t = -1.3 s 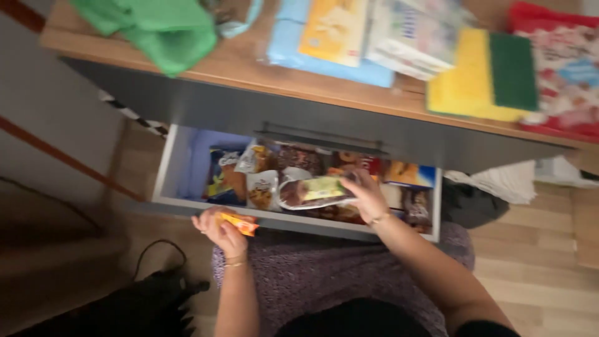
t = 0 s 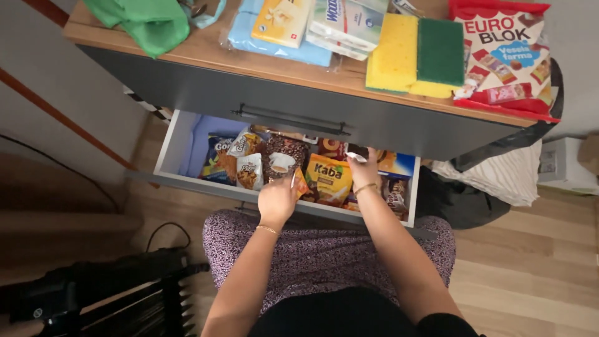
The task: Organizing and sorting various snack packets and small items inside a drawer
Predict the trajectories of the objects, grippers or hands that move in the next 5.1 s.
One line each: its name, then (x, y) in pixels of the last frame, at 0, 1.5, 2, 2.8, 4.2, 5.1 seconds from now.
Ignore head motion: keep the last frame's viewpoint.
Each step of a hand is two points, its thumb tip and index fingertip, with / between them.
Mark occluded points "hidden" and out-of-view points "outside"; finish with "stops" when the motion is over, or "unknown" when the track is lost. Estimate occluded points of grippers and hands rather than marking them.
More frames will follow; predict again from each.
small orange-yellow packet: (300, 183) (301, 184) (301, 182) (300, 214) (215, 215) (277, 177)
white Pizza snack bag: (249, 172) (249, 172) (249, 172) (249, 172) (247, 171) (313, 161)
left hand: (298, 181)/(289, 185) (298, 184)/(292, 187) (298, 185)/(292, 187) (281, 201)/(298, 199) (204, 209)/(216, 196) (280, 175)/(275, 171)
right hand: (349, 155)/(363, 145) (333, 160)/(342, 148) (330, 157)/(342, 146) (308, 222)/(310, 209) (249, 174)/(257, 169) (316, 163)/(322, 154)

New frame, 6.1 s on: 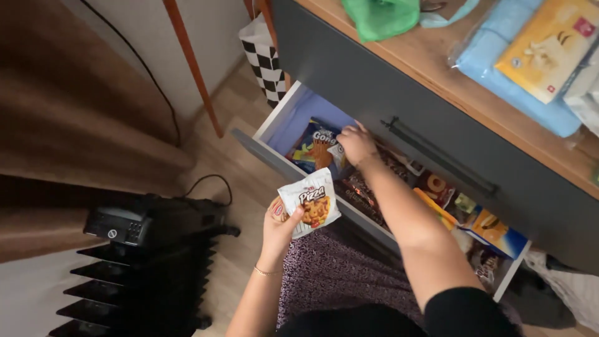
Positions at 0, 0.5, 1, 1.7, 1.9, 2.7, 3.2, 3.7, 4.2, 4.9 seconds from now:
small orange-yellow packet: (278, 212) hidden hidden hidden hidden hidden hidden (449, 254) (426, 267) (399, 288)
white Pizza snack bag: (311, 202) (352, 224) (430, 273) hidden hidden hidden hidden hidden hidden hidden
white and yellow Gong snack bag: (338, 154) (400, 235) (409, 264) (465, 255) (456, 253) (462, 256) (463, 263) (459, 261) (469, 259) (469, 259)
left hand: (311, 209)/(295, 190) (339, 220)/(327, 200) (418, 281)/(408, 242) (493, 267)/(458, 242) (469, 264)/(448, 246) (472, 277)/(454, 253) (466, 276)/(451, 250) (470, 250)/(459, 248) (441, 280)/(441, 259) (401, 271)/(403, 272)
right hand: (341, 140)/(339, 140) (417, 217)/(415, 214) (434, 251)/(429, 242) (479, 257)/(489, 243) (469, 260)/(480, 248) (460, 280)/(473, 252) (482, 290)/(488, 262) (467, 281)/(479, 253) (424, 281)/(428, 266) (406, 284)/(408, 269)

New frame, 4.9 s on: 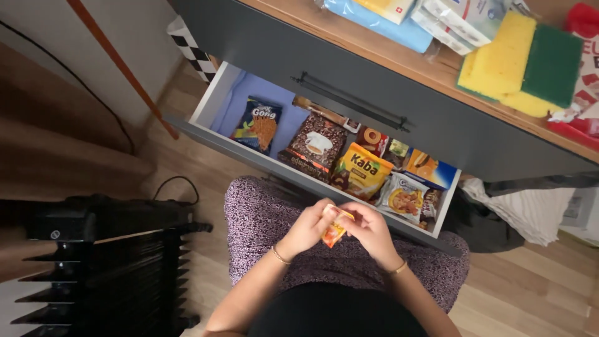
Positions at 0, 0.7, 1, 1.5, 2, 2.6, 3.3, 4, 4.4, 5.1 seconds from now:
small orange-yellow packet: (335, 226) (346, 211) (346, 198) (347, 137) (352, 135) hidden hidden hidden hidden hidden
left hand: (335, 209)/(339, 211) (341, 219)/(341, 195) (339, 200)/(342, 180) (315, 150)/(311, 139) (312, 154)/(308, 144) (312, 154)/(307, 146) (312, 154)/(307, 146) (308, 152)/(306, 148) (277, 160)/(277, 150) (287, 167)/(285, 155)
right hand: (339, 220)/(341, 207) (349, 212)/(354, 191) (347, 198)/(351, 180) (357, 138)/(353, 135) (357, 142)/(358, 133) (343, 137)/(347, 136) (343, 136)/(346, 137) (336, 144)/(343, 137) (288, 140)/(291, 126) (253, 127)/(256, 133)

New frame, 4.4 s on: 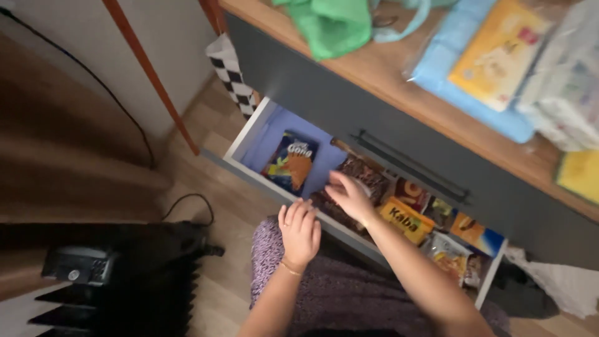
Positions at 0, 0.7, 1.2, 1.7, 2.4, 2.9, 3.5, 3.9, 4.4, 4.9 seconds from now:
dark blue Gong snack bag: (291, 161) (287, 155) (346, 175) (390, 271) (452, 314) (387, 324) (407, 282) (410, 197) (401, 186) (415, 190)
red Salted Sticks packet: hidden hidden (318, 175) (350, 258) (371, 277) (363, 279) (354, 281) (352, 202) (355, 193) (356, 194)
left hand: (321, 218)/(322, 207) (327, 221)/(325, 207) (316, 228)/(318, 211) (359, 259)/(360, 240) (362, 284)/(357, 258) (389, 334)/(365, 279) (350, 280)/(342, 259) (351, 207)/(327, 183) (357, 202)/(340, 176) (356, 200)/(343, 175)
right hand: (327, 187)/(331, 172) (283, 160)/(285, 166) (343, 178)/(346, 187) (381, 277)/(383, 254) (450, 324)/(449, 300) (391, 331)/(408, 301) (418, 306)/(430, 282) (416, 205)/(429, 200) (409, 191)/(412, 196) (401, 217)/(407, 196)

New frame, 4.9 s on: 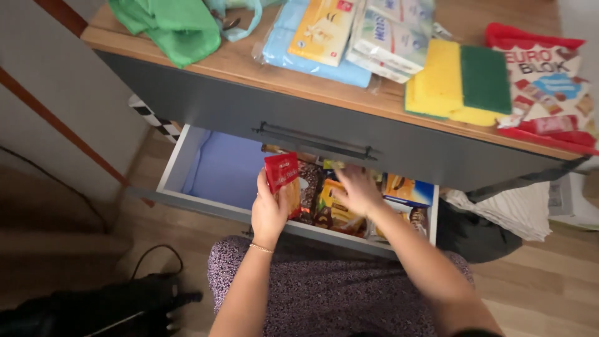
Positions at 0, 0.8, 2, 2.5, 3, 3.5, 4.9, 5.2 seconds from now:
red Salted Sticks packet: (284, 184) (350, 175) (342, 172) stops
flat yellow vanilla chocolate bar: (324, 28) (324, 28) (324, 28) (324, 28) (323, 12) (321, 31) (467, 252) (472, 253)
left hand: (283, 189)/(264, 170) (341, 158)/(336, 157) (298, 204)/(290, 192) (271, 208)/(268, 190) (270, 208)/(266, 190) (270, 207)/(268, 193) (396, 242)/(372, 204) (395, 218)/(380, 195)
right hand: (332, 194)/(335, 174) (384, 234)/(385, 226) (381, 231)/(380, 229) (336, 191)/(329, 171) (288, 55)/(294, 34) (366, 58)/(367, 47) (493, 272)/(500, 264) (498, 271)/(503, 264)

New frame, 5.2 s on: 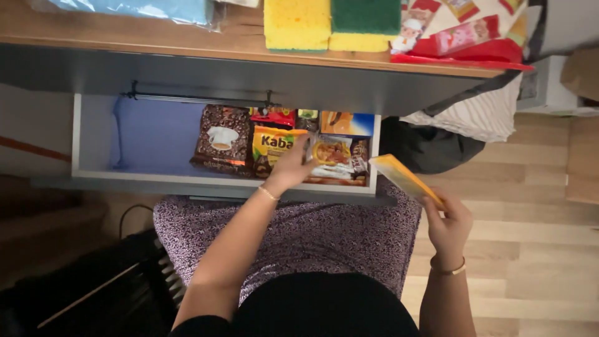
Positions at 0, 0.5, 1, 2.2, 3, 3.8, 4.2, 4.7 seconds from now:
white Pizza snack bag: (331, 171) (274, 165) hidden hidden hidden hidden hidden hidden
white and yellow Gong snack bag: (331, 153) (273, 142) (265, 155) (265, 155) (272, 155) (279, 163) (274, 170) (197, 193)
flat yellow vanilla chocolate bar: (406, 183) (388, 175) (384, 177) (406, 192) (363, 191) (351, 198) (367, 186) (366, 180)
yellow Kaba pouch: (275, 150) (275, 150) (275, 150) (275, 150) (275, 150) (301, 152) (297, 148) (215, 150)
left hand: (324, 162)/(311, 136) (260, 157)/(254, 145) (318, 180)/(311, 175) (369, 169)/(354, 143) (271, 151)/(237, 129) (275, 162)/(267, 136) (265, 168)/(264, 150) (186, 200)/(165, 185)
right hand: (427, 199)/(430, 192) (408, 190)/(410, 184) (402, 193)/(405, 185) (423, 210)/(428, 202) (380, 203)/(379, 197) (357, 229)/(353, 189) (369, 215)/(368, 182) (373, 201)/(379, 181)

